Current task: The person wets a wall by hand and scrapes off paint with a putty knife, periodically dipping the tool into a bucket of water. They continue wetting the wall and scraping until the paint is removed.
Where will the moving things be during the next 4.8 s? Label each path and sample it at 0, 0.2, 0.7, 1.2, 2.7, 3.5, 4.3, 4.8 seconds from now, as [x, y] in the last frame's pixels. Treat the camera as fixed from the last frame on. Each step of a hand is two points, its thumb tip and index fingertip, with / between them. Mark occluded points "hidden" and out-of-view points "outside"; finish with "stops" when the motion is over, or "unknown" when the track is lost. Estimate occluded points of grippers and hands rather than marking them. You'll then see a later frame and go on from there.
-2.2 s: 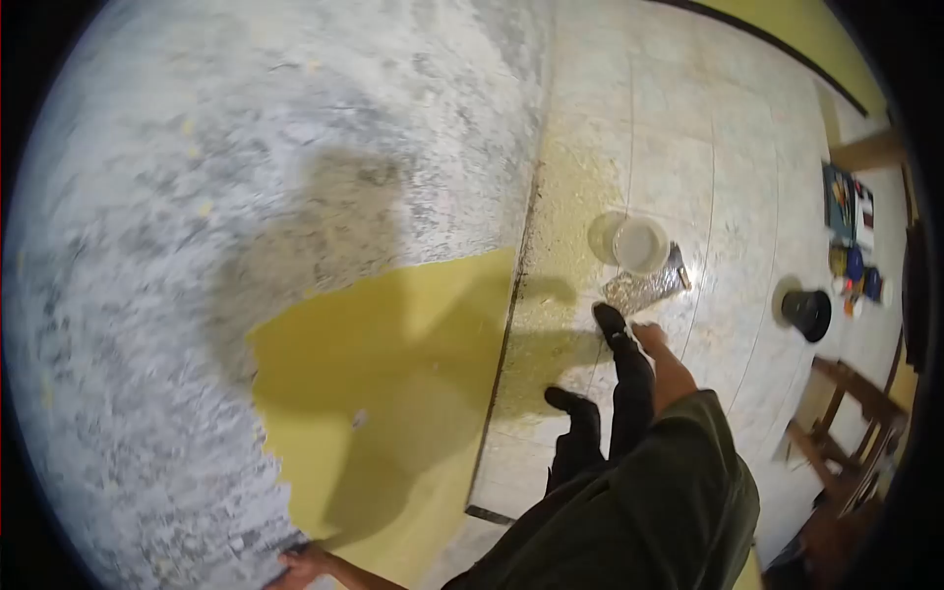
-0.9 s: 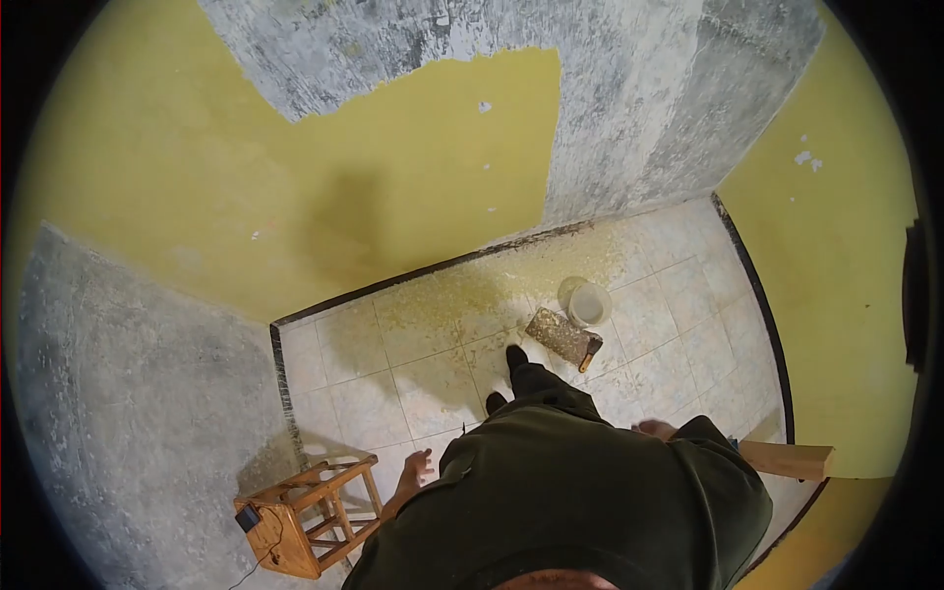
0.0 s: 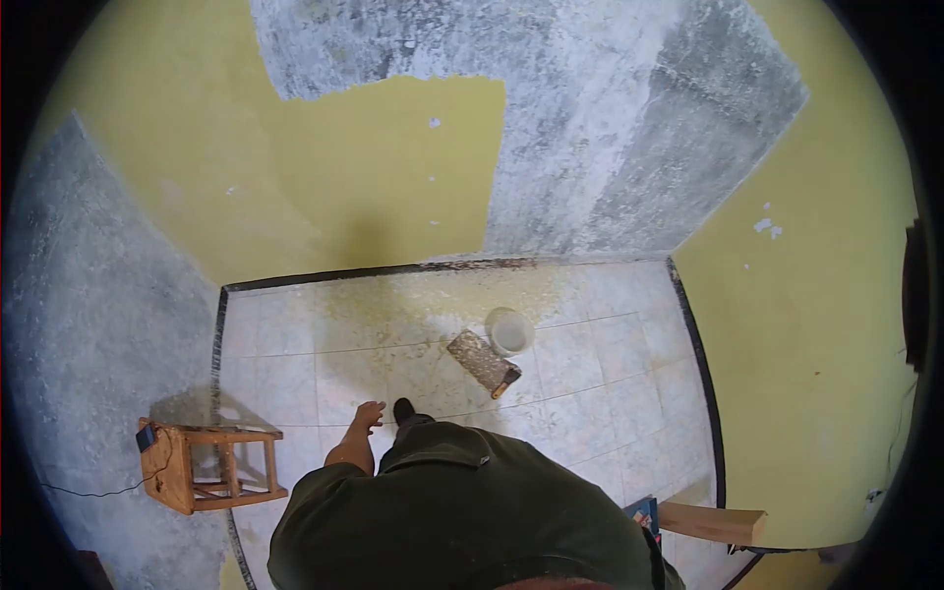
black and orange scrub brush: hidden hidden [557, 460] hidden hidden hidden hidden [498, 485]
left hand: [384, 404]/[378, 404] [394, 415]/[389, 418] [392, 397]/[390, 392] [360, 383]/[359, 379] [371, 403]/[372, 392] [353, 409]/[356, 402] [344, 393]/[341, 396] [224, 292]/[288, 256]
right hand: [576, 487]/[574, 496] [579, 488]/[579, 498] [555, 446]/[554, 459] [482, 505]/[480, 506] [503, 486]/[503, 489] [491, 489]/[490, 488] [486, 488]/[489, 486] [490, 478]/[489, 479]

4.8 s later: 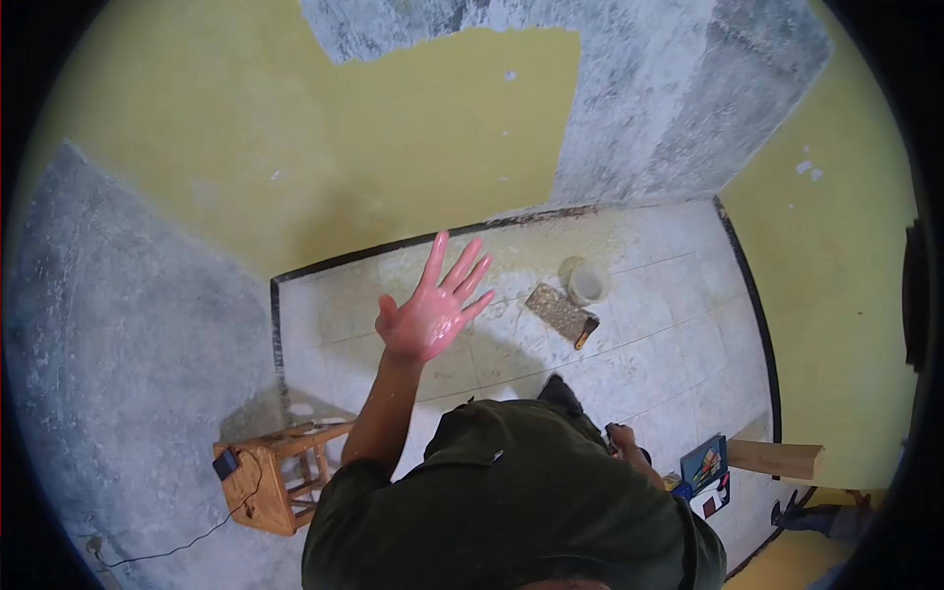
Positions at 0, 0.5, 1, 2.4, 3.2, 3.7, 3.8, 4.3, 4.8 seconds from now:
black and orange scrub brush: [614, 437] [632, 397] [668, 364] hidden [633, 337] [606, 267] [597, 274] [571, 297] [582, 291]
left hand: [389, 294]/[447, 233] [513, 188]/[558, 164] [484, 359]/[517, 376] [721, 131]/[764, 162] [533, 177]/[529, 163] [541, 54]/[555, 35] [507, 43]/[515, 20] [462, 24]/[453, 16] [448, 5]/[436, 5]
right hand: [606, 431]/[604, 432] [625, 385]/[626, 389] [663, 349]/[664, 355] [638, 314]/[637, 325] [630, 327]/[631, 335] [604, 257]/[602, 264] [594, 264]/[596, 272] [569, 292]/[571, 298] [580, 289]/[582, 290]

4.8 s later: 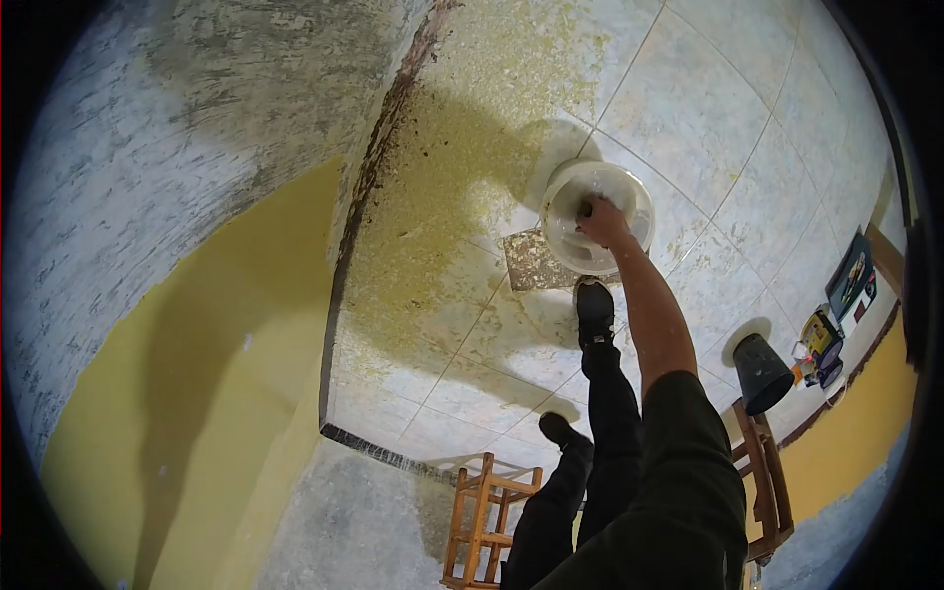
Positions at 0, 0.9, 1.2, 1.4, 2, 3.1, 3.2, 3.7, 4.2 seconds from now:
black and orange scrub brush: [587, 211] [586, 232] [599, 244] [602, 287] hidden hidden hidden outside outside
right hand: [583, 217]/[584, 204] [598, 225]/[589, 212] [608, 215]/[598, 223] [615, 252]/[588, 257] unknown

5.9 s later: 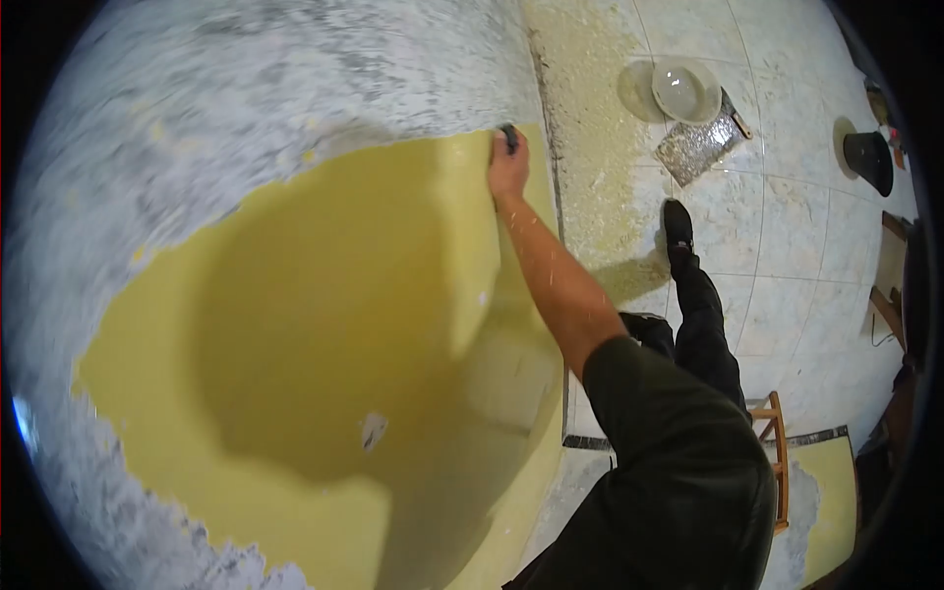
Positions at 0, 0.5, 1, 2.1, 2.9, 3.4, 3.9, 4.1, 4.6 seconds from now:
black and orange scrub brush: hidden hidden [514, 181] outside outside hidden [439, 161] [51, 413] [508, 234]

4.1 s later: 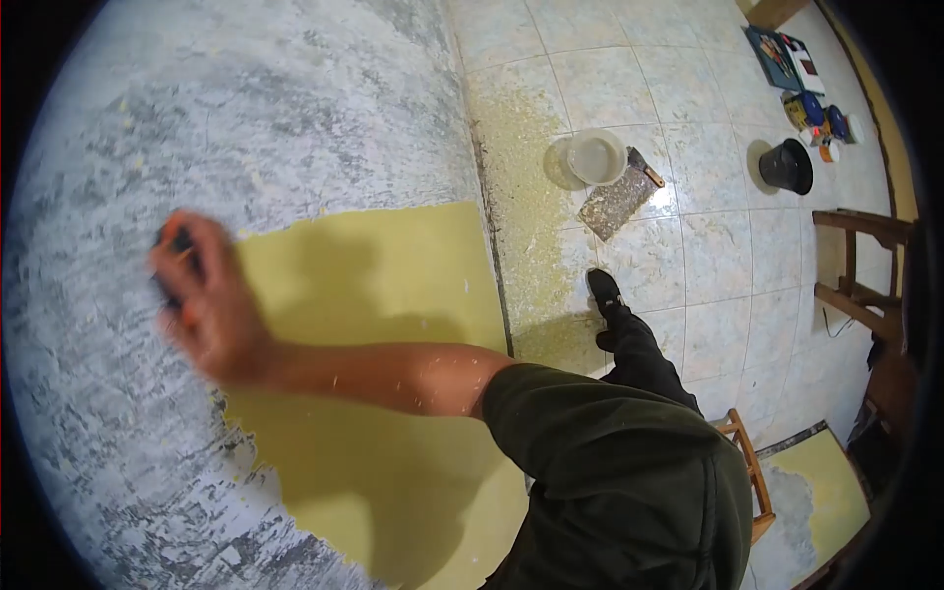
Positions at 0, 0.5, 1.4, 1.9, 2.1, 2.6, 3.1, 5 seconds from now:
black and orange scrub brush: [179, 265] [443, 279] [476, 228] [459, 175] [455, 230] [451, 323] [493, 353] hidden
right hand: [183, 313]/[175, 253] [429, 279]/[444, 267] [468, 231]/[475, 227] [452, 182]/[461, 177] [443, 241]/[455, 223] [447, 335]/[450, 325] [483, 354]/[494, 349] [647, 191]/[659, 190]

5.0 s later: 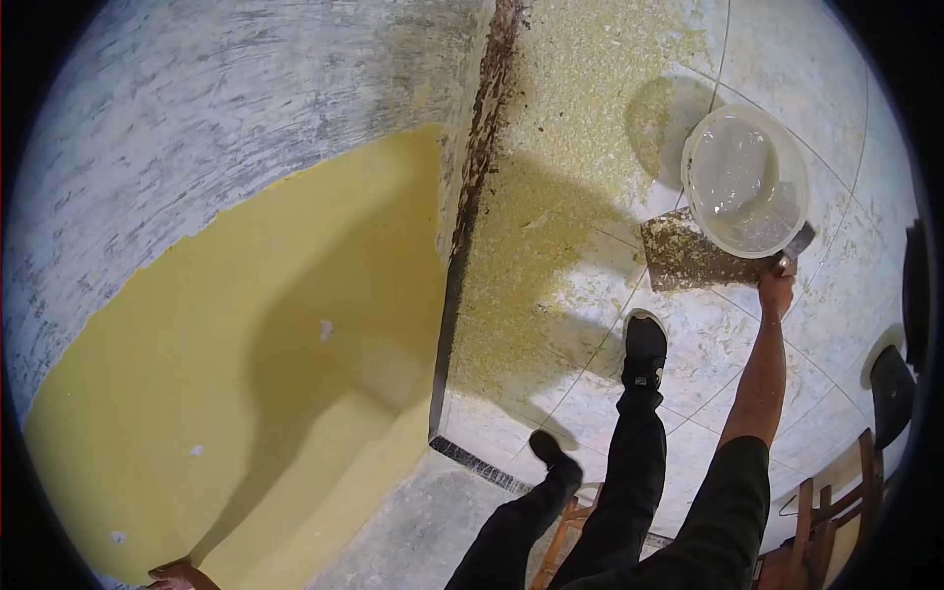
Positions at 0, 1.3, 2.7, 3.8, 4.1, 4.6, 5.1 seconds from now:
putty knife with wooden handle: [791, 251] [669, 568] hidden [828, 113] [764, 95] [743, 10] outside
translucent white plastic bucket: [743, 180] [743, 180] [743, 180] [743, 180] [741, 183] [724, 106] [706, 63]
left hand: [170, 580]/outside [306, 576]/[262, 542] outside [659, 303]/[629, 270] [711, 212]/[684, 200] [683, 135]/[668, 128] [676, 106]/[660, 98]
right hand: [767, 271]/[782, 280] [691, 529]/[719, 516] unknown

